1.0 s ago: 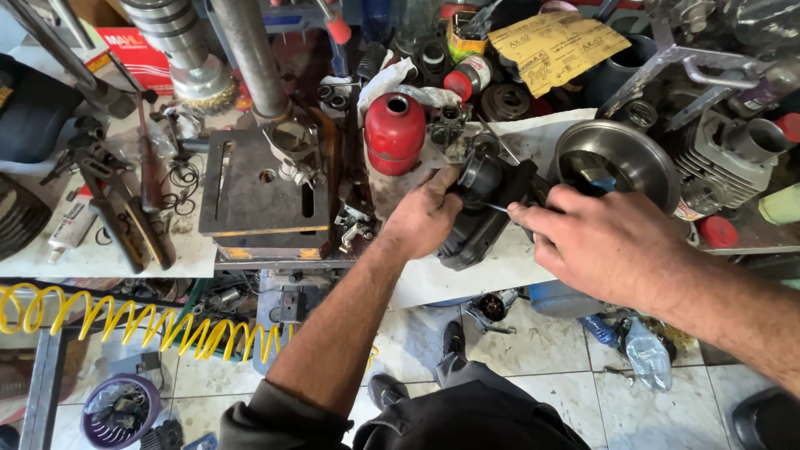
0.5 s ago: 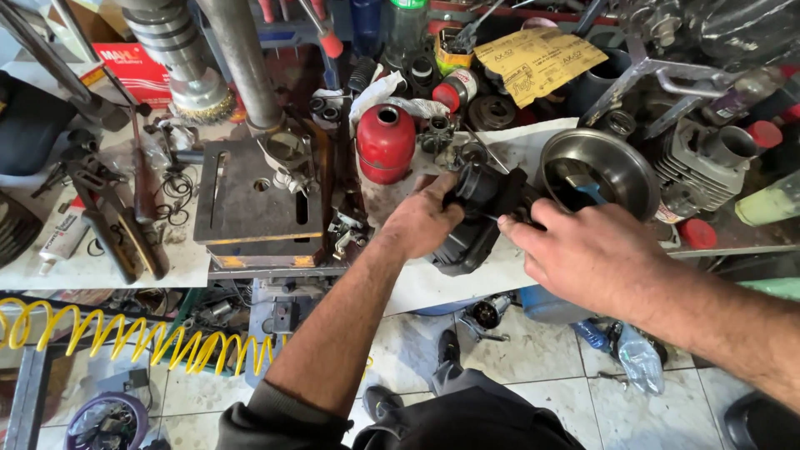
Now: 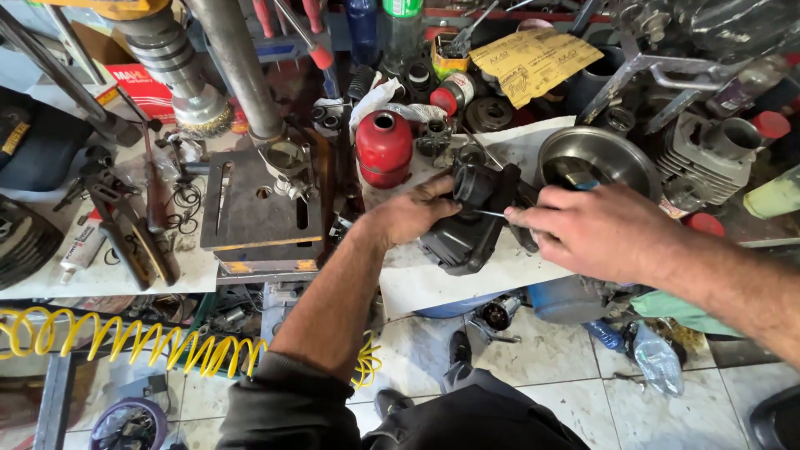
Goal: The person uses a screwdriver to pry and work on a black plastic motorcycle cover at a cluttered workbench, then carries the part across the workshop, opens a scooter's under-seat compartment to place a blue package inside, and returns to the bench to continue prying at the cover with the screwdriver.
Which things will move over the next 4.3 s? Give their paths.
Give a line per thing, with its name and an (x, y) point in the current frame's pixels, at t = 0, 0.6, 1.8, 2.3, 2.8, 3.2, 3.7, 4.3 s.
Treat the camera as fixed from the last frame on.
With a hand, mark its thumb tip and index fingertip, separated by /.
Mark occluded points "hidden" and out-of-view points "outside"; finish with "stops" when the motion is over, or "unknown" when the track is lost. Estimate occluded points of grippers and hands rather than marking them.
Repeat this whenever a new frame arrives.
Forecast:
black plastic motorcycle cover: (474, 219) (473, 217) (481, 216) (472, 235) (509, 199) stops
screwdriver with dark handle: (530, 222) (524, 241) (540, 155) (533, 155) (544, 199) (577, 223) (564, 225) (558, 224)
left hand: (457, 209)/(467, 191) (459, 207)/(467, 184) (455, 212)/(454, 172) (439, 239)/(429, 209) (492, 201)/(471, 141) (497, 198)/(480, 164) stops
right hand: (541, 244)/(507, 212) (528, 264)/(507, 227) (557, 183)/(545, 151) (548, 178)/(536, 144) (561, 214)/(555, 181) (609, 241)/(573, 218) (598, 252)/(564, 224) (578, 256)/(549, 226)

